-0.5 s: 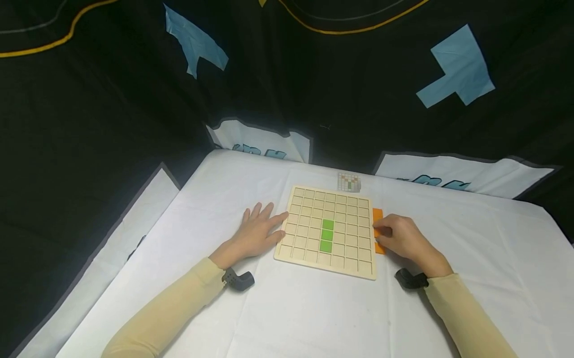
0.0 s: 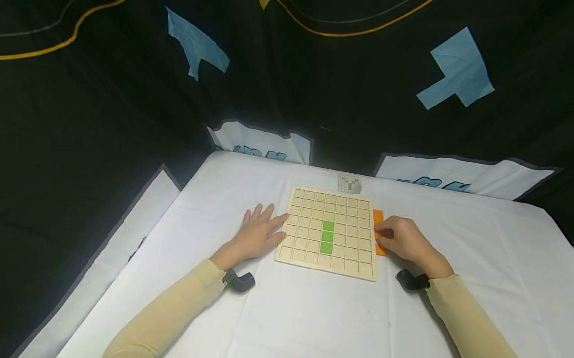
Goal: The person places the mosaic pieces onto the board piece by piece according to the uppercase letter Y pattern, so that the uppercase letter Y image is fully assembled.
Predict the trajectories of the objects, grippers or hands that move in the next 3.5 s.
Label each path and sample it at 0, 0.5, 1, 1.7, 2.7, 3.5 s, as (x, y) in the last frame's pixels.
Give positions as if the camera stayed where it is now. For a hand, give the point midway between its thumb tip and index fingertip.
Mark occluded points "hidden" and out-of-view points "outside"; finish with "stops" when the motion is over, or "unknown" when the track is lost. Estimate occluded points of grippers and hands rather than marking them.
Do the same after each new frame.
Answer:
orange square mosaic tile: (378, 235) (378, 234) (378, 231) (361, 224) (333, 213) (318, 212)
right hand: (368, 233) (369, 233) (368, 231) (351, 222) (323, 213) (308, 211)

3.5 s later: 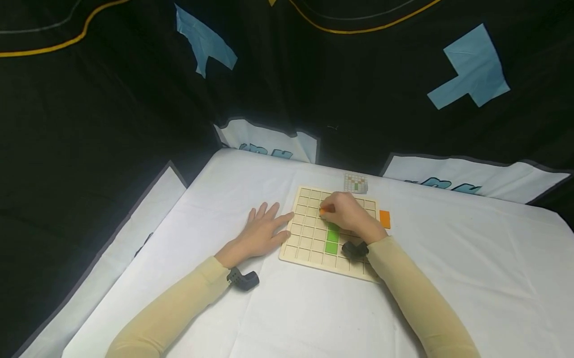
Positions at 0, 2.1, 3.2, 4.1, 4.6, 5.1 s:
right hand: (313, 211) (314, 211) (343, 214) (376, 233) (380, 243) (377, 247)

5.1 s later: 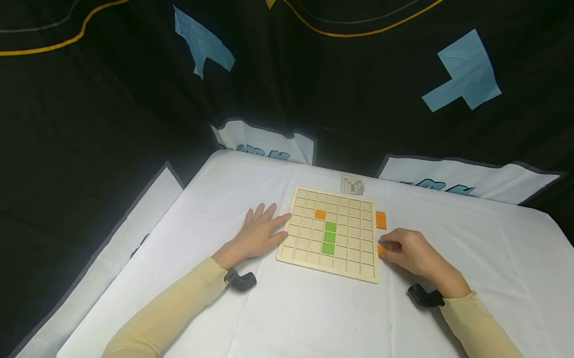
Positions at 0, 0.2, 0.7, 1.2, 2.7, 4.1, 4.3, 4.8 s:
orange square mosaic tile: (382, 251) (382, 251) (381, 250) (382, 252) (382, 251) (350, 220) (344, 217) (332, 209)
right hand: (373, 247) (371, 249) (371, 249) (373, 250) (373, 249) (341, 220) (335, 217) (327, 213)

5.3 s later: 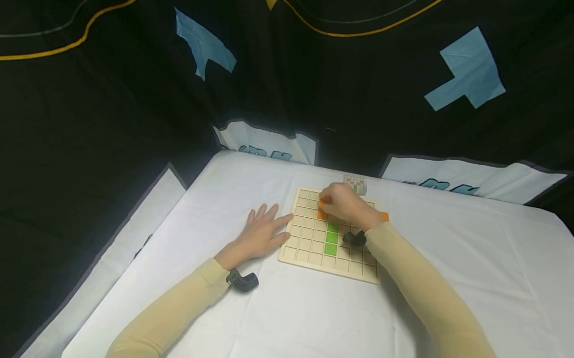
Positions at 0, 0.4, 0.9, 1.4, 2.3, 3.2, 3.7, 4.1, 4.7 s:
right hand: (316, 207) (309, 206) (306, 207) (308, 208) (306, 208) (306, 201) (331, 201) (356, 207) (370, 217)

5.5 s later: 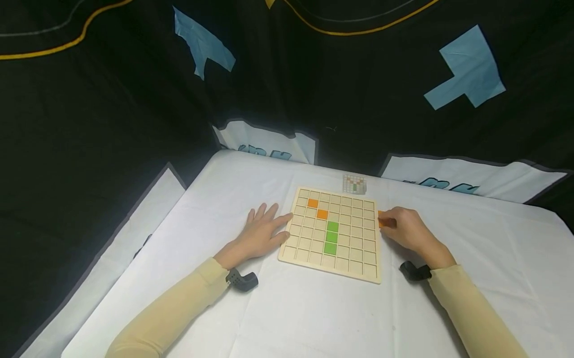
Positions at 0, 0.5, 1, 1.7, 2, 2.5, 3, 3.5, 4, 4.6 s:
orange square mosaic tile: (382, 224) (382, 225) (383, 229) (384, 232) (384, 232) (384, 232) (384, 228) (381, 225) (368, 219) (359, 217)
right hand: (372, 223) (373, 225) (374, 228) (374, 232) (374, 232) (375, 231) (374, 228) (371, 224) (359, 219) (350, 216)

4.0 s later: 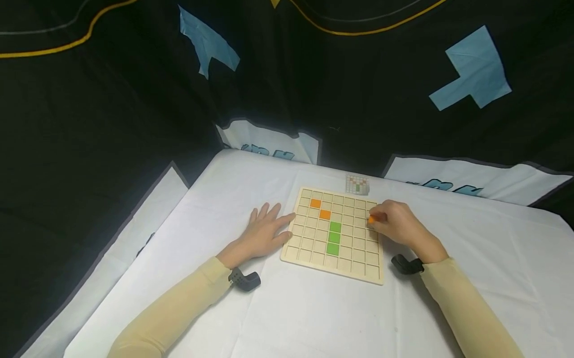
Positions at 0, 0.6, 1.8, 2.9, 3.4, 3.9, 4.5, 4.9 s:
orange square mosaic tile: (371, 220) (362, 217) (347, 218) stops
right hand: (362, 220) (353, 217) (339, 217) (338, 218) (339, 217) (339, 217) (340, 216) (351, 215)

